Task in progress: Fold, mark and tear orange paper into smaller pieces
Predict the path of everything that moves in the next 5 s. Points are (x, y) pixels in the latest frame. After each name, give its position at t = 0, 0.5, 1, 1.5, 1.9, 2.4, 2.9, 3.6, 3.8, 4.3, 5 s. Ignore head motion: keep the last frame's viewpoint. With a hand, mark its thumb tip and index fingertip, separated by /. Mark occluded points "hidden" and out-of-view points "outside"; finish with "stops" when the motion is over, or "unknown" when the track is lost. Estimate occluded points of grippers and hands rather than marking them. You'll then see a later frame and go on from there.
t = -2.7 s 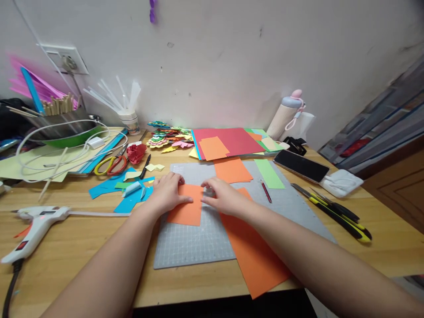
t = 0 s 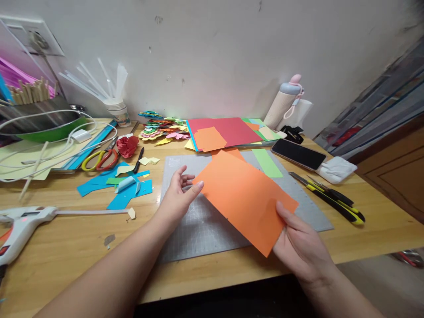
long orange paper sheet: (243, 196) (217, 195) (212, 212) (206, 191) (206, 191) (210, 193) (206, 192) stops
left hand: (200, 181)/(187, 167) (207, 199)/(214, 181) (196, 230)/(198, 238) (220, 215)/(230, 211) (222, 211)/(229, 209) (218, 209)/(233, 210) (217, 211)/(228, 209) (213, 214)/(227, 210) stops
right hand: (276, 200)/(259, 191) (249, 234)/(224, 209) (246, 235)/(235, 236) (208, 187)/(217, 185) (226, 187)/(217, 185) (227, 184)/(219, 184) (235, 188)/(219, 186) (237, 186)/(221, 186) (238, 184)/(222, 179) (237, 186)/(221, 186) (238, 185)/(222, 186)

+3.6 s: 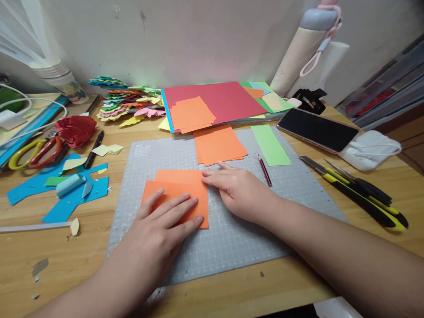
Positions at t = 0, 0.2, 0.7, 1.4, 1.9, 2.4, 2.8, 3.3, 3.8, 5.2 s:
left hand: (184, 229)/(205, 221) (183, 229)/(206, 221) (183, 227)/(206, 221) (183, 227)/(207, 220) (183, 227)/(206, 221) (183, 228)/(206, 221) (200, 213)/(205, 211) (201, 216)/(212, 198) (200, 216)/(212, 198) (206, 222)/(209, 221)
right hand: (222, 184)/(201, 184) (223, 181)/(202, 174) (223, 184)/(202, 184) (224, 183)/(202, 184) (224, 183)/(204, 186) (223, 182)/(204, 184) (222, 181)/(203, 183) (223, 180)/(204, 182) (224, 180)/(204, 183) (221, 185)/(205, 189)

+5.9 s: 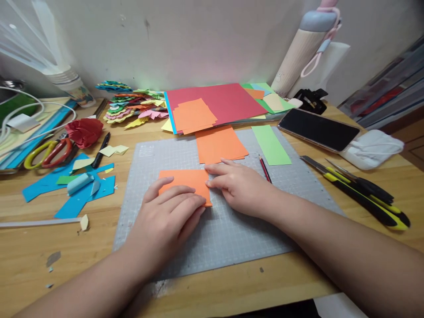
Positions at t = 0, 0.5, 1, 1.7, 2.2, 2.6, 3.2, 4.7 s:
long orange paper sheet: (185, 183) (184, 191) (183, 190) (182, 190) (182, 190) (181, 190) (181, 191) (179, 195)
left hand: (201, 205)/(206, 204) (202, 220)/(206, 222) (201, 223)/(210, 217) (200, 222)/(212, 219) (201, 221)/(211, 219) (201, 222)/(212, 220) (201, 221)/(207, 223) (202, 241)/(208, 232)
right hand: (222, 183)/(207, 188) (222, 183)/(206, 187) (223, 181)/(205, 182) (222, 179)/(203, 179) (224, 180)/(206, 186) (224, 181)/(207, 188) (224, 179)/(205, 183) (221, 185)/(206, 188)

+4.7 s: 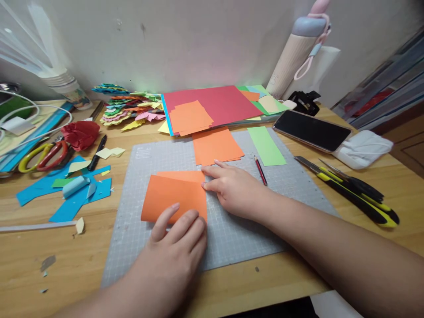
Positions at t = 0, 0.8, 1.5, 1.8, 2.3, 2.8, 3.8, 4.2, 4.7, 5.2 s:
long orange paper sheet: (176, 196) (176, 201) (176, 203) (178, 202) (180, 206) (179, 205) (180, 197) (189, 209) (184, 209) (184, 212)
left hand: (199, 242)/(205, 233) (180, 250)/(191, 237) (136, 251)/(140, 258) (165, 206)/(147, 195) (178, 200)/(161, 184) (182, 204)/(163, 166) (154, 187)/(155, 201) (177, 204)/(178, 199) (182, 206)/(180, 205) (183, 207)/(180, 202)
right hand: (218, 187)/(203, 189) (201, 196)/(204, 192) (202, 196)/(205, 195) (201, 198)/(202, 191) (198, 205)/(195, 173) (197, 194)/(199, 159) (200, 184)/(190, 179) (193, 192)/(186, 184) (188, 266)/(181, 252) (195, 257)/(189, 250)

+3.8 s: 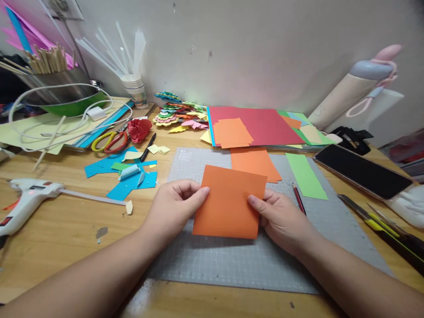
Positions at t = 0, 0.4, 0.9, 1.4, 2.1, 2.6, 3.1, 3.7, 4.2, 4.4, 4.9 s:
long orange paper sheet: (229, 203) (230, 216) (224, 215) (223, 218) (228, 217) (225, 210) (228, 213) (225, 216) (229, 216) (237, 218) (238, 219)
left hand: (213, 189)/(206, 200) (218, 209)/(220, 205) (220, 211)/(217, 211) (220, 213)/(218, 207) (220, 213)/(218, 207) (235, 244)/(243, 247) (225, 258)/(241, 251) (181, 270)/(194, 269) (224, 228)/(210, 204) (228, 214)/(219, 211) (210, 183)/(207, 179)
right hand: (249, 196)/(236, 189) (239, 201)/(227, 192) (230, 272)/(219, 256) (233, 266)/(225, 257) (284, 248)/(273, 247) (285, 266)/(256, 240) (288, 268)/(257, 240) (290, 270)/(258, 243) (268, 192)/(262, 191) (287, 181)/(267, 179) (283, 224)/(262, 204)

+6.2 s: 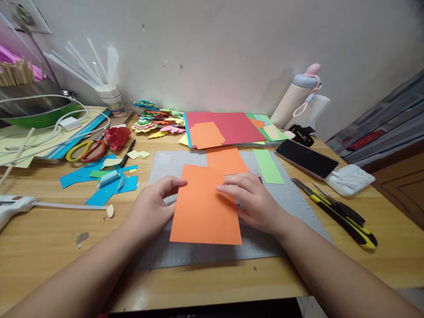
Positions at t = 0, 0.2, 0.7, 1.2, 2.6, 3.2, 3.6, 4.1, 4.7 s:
long orange paper sheet: (205, 205) (206, 212) (204, 192) (202, 191) (205, 192) (204, 192) (203, 193) (203, 194) (206, 196)
left hand: (189, 200)/(187, 187) (183, 213)/(189, 212) (193, 208)/(184, 212) (193, 205)/(204, 207) (189, 204)/(203, 206) (192, 217)/(209, 217) (169, 220)/(188, 220) (163, 214)/(178, 219) (196, 197)/(188, 188)
right hand: (232, 203)/(218, 193) (229, 213)/(214, 213) (219, 202)/(229, 205) (211, 217)/(205, 212) (239, 213)/(232, 213) (233, 221)/(221, 214) (233, 220)/(221, 216) (229, 216)/(222, 219) (227, 178)/(223, 176)

